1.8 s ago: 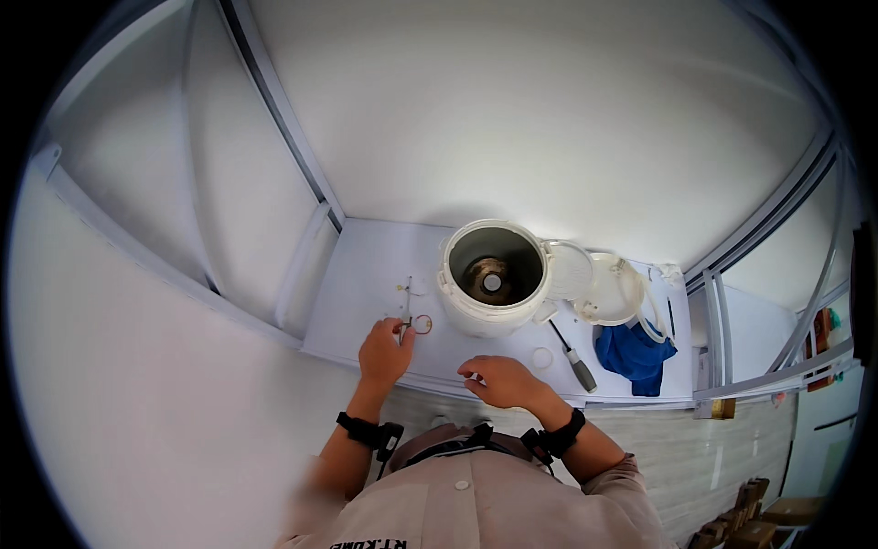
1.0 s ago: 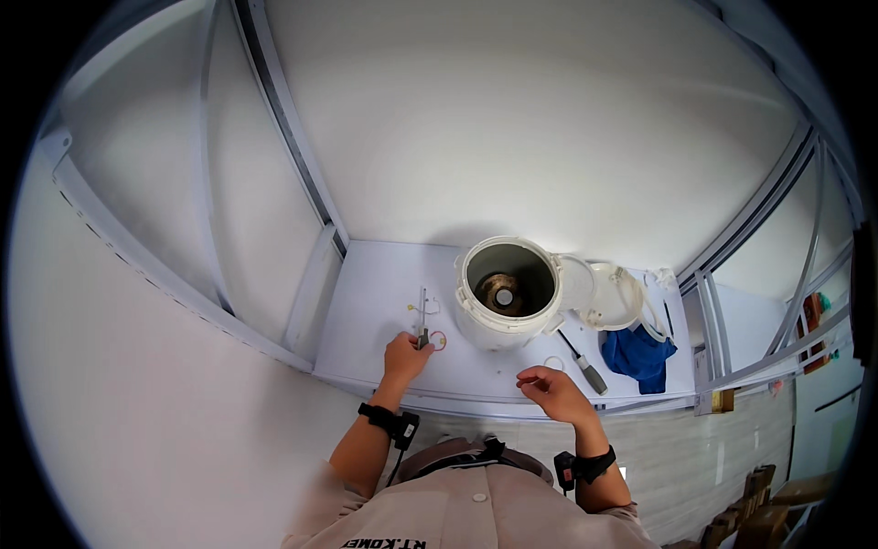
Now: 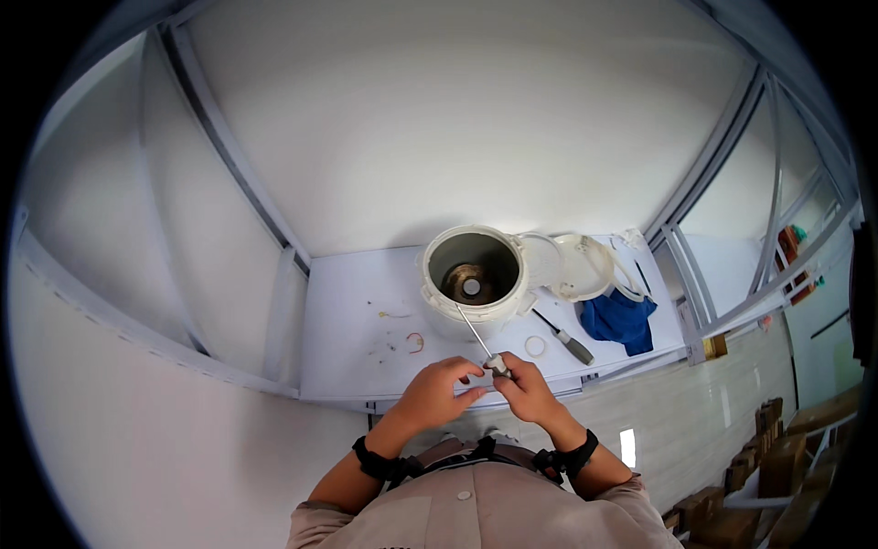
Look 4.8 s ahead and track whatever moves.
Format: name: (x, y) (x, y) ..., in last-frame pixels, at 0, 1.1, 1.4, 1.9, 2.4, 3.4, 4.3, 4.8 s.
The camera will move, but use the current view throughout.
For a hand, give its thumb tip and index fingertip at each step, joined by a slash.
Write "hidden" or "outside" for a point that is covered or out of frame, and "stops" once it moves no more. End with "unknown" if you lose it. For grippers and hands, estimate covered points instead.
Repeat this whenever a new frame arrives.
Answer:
gray and white handled flathead screwdriver: (490, 357) (538, 363) (535, 363) (534, 361) (535, 360) (534, 337) (532, 325) (527, 330)
left hand: (479, 388)/(477, 371) (490, 325)/(474, 312) stops
right hand: (492, 379)/(488, 368) (540, 381)/(540, 356) (536, 379)/(536, 355) (536, 379)/(536, 356) (539, 377)/(537, 355) (538, 367)/(537, 361) (543, 344)/(540, 341) (540, 349)/(528, 337)

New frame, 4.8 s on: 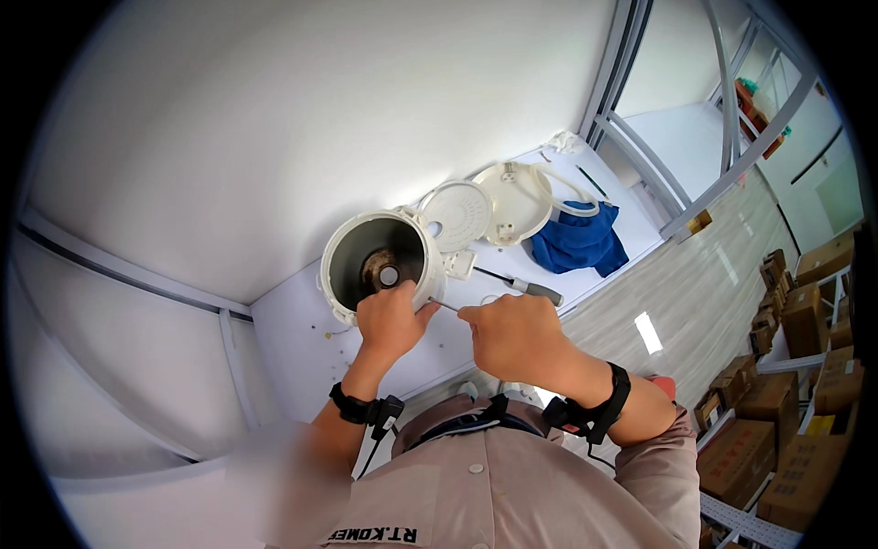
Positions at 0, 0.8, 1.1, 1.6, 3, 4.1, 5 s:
gray and white handled flathead screwdriver: (461, 313) (494, 304) (457, 271) (392, 272) (493, 239) (486, 253) (464, 269)
white rice cooker body: (380, 265) (384, 263) (385, 261) (384, 261) (384, 260) (398, 268) (386, 270)
left hand: (434, 307)/(410, 302) (432, 314)/(409, 301) (434, 314)/(412, 300) (435, 312)/(416, 300) (428, 310)/(408, 296) (425, 326)/(411, 309) (447, 306)/(425, 300)
right hand: (483, 329)/(467, 318) (507, 315)/(509, 306) (456, 278)/(456, 262) (412, 265)/(409, 261) (485, 254)/(487, 251) (477, 272)/(475, 269) (456, 283)/(453, 271)

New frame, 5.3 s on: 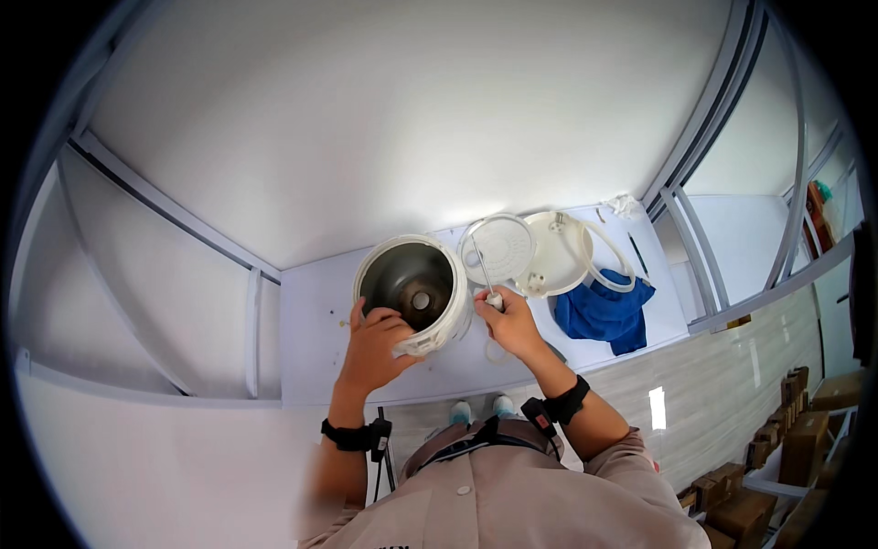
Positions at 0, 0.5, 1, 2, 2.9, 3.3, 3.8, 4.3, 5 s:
gray and white handled flathead screwdriver: (492, 295) (476, 286) (450, 288) (448, 300) (457, 286) (507, 270) (523, 272) (542, 266) (538, 246)
white rice cooker body: (412, 292) (403, 286) (403, 285) (406, 287) (400, 280) (400, 279) (407, 289) stops
left hand: (419, 358)/(411, 342) (401, 349)/(413, 312) (445, 328)/(434, 321) (447, 336)/(429, 335) (436, 333)/(417, 324) (432, 334)/(415, 322) (429, 345)/(412, 341) (424, 342)/(412, 340) (408, 345)/(400, 335)
right hand: (475, 305)/(476, 302) (461, 294)/(465, 292) (442, 295)/(438, 280) (444, 308)/(448, 295) (445, 288)/(448, 277) (487, 274)/(491, 273) (503, 276)/(507, 278) (526, 273)/(530, 270) (531, 261)/(533, 256)

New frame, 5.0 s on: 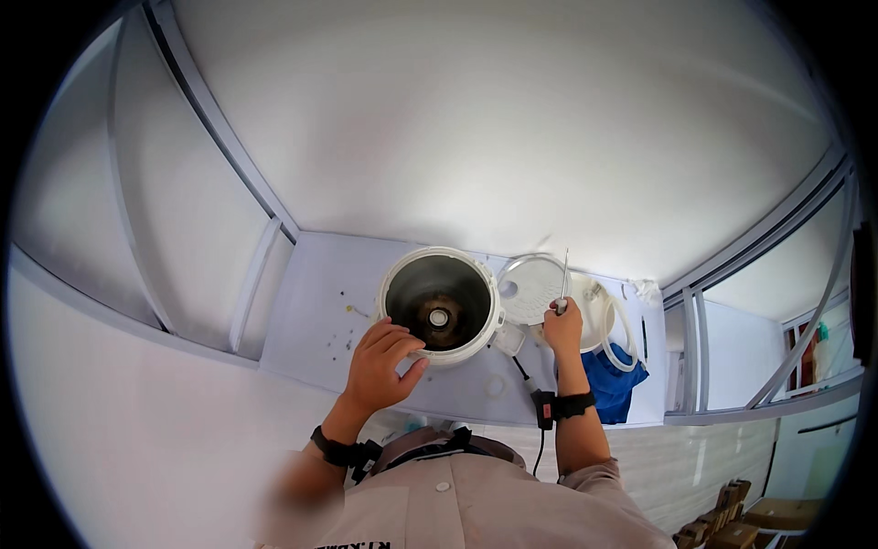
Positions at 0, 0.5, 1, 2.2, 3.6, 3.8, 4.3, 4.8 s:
gray and white handled flathead screwdriver: (562, 301) (617, 312) (514, 307) (502, 301) (508, 307) (512, 330) (576, 347) (581, 351)
round metal inner lid with a hole: (534, 288) (549, 272) (439, 304) stops
left hand: (423, 359)/(420, 347) (405, 329)/(399, 313) (389, 313)/(379, 294) (387, 303)/(388, 278) (401, 327)/(394, 290) (404, 323)/(397, 298) (395, 325)/(387, 297) (396, 332)/(386, 308)
right hand: (552, 311)/(554, 308) (584, 315)/(590, 314) (488, 317)/(495, 313) (496, 310)/(503, 290) (497, 307)/(505, 300) (500, 332)/(509, 322) (568, 353)/(571, 343) (570, 351)/(577, 345)

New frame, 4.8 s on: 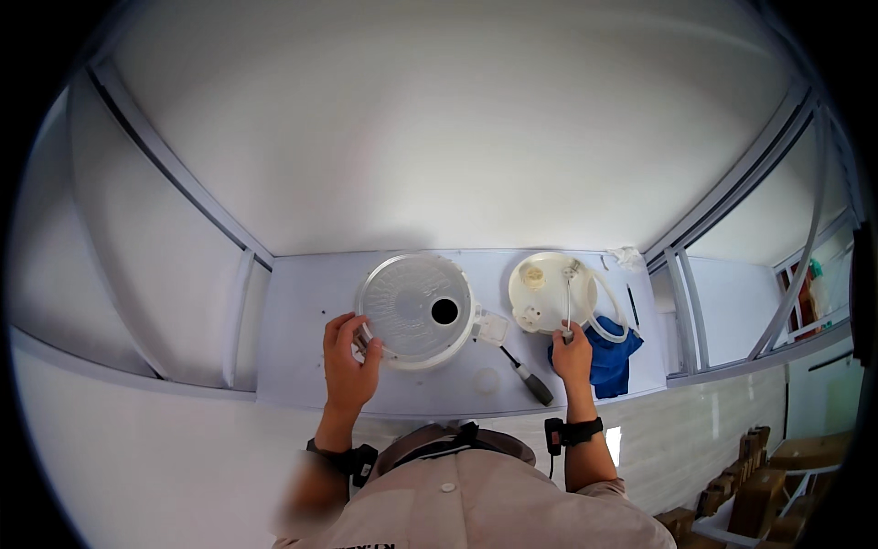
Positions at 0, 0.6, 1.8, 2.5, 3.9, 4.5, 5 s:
gray and white handled flathead screwdriver: (568, 329) (564, 331) (570, 335) (594, 341) (501, 272) (499, 278) (468, 317)
round metal inner lid with a hole: (416, 306) (416, 305) (419, 303) (418, 305) hidden (409, 325) (409, 325)
white plastic cooker lid: (553, 292) (553, 294) (550, 300) (545, 295) (420, 272) (391, 256) (354, 258)
small cream steam vent gasket: (534, 276) (534, 276) (534, 276) (534, 276) (534, 276) (534, 276) (449, 311)
left hand: (377, 343)/(363, 321) (387, 354)/(373, 329) (374, 338)/(360, 313) (366, 326)/(361, 306) (363, 300)/(375, 287) (314, 284)/(337, 271) (288, 303)/(308, 285)
right hand: (556, 331)/(563, 324) (557, 335)/(564, 328) (554, 337)/(562, 336) (564, 343)/(577, 337) (467, 274)/(483, 238) (472, 279)/(477, 260) (450, 329)/(456, 310)

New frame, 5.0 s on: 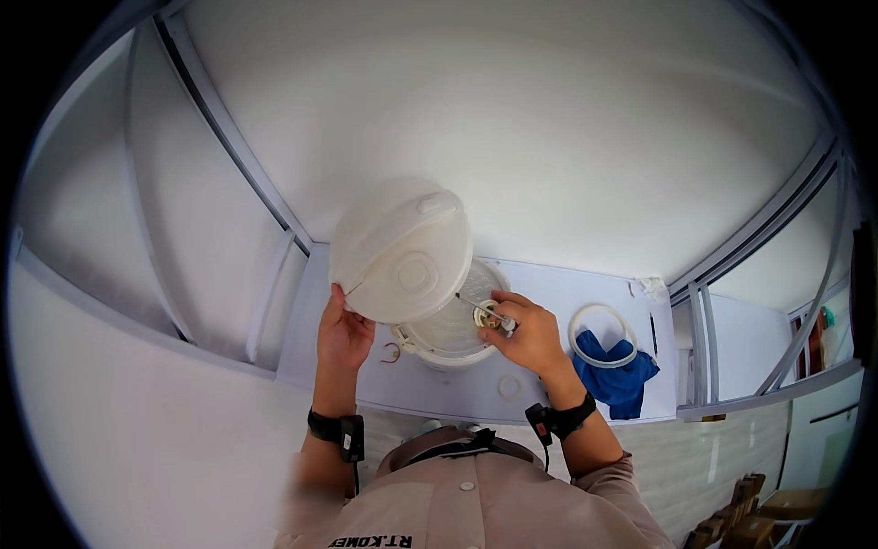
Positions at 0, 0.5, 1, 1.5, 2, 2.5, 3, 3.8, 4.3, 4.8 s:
gray and white handled flathead screwdriver: (503, 323) (531, 307) (551, 320) (563, 335) (497, 361) (482, 385) (526, 368) (566, 408) (580, 421) (579, 424)
white plastic cooker lid: (402, 251) (395, 254) (480, 284) (496, 305) (428, 325) (463, 335) (483, 338) (532, 352) (547, 361) (545, 360)
small cream steam vent gasket: (487, 314) (504, 301) (495, 315) (483, 335) (464, 365) (466, 354) (492, 355) (559, 384) (583, 394) (586, 400)
left hand: (330, 285)/(352, 270) (327, 293)/(348, 277) (404, 300)/(432, 287) (460, 327)/(453, 299) (421, 316)/(438, 295) (449, 330)/(479, 326) (450, 326)/(485, 322) (515, 351)/(535, 337) (540, 363)/(553, 345) (541, 368)/(549, 344)
right hand: (485, 332)/(493, 314) (501, 312)/(509, 290) (531, 335)/(517, 295) (527, 372)/(518, 315) (443, 376)/(449, 338) (468, 375)/(454, 351) (488, 375)/(497, 335) (537, 408)/(546, 376) (565, 410)/(564, 386) (569, 416)/(564, 390)

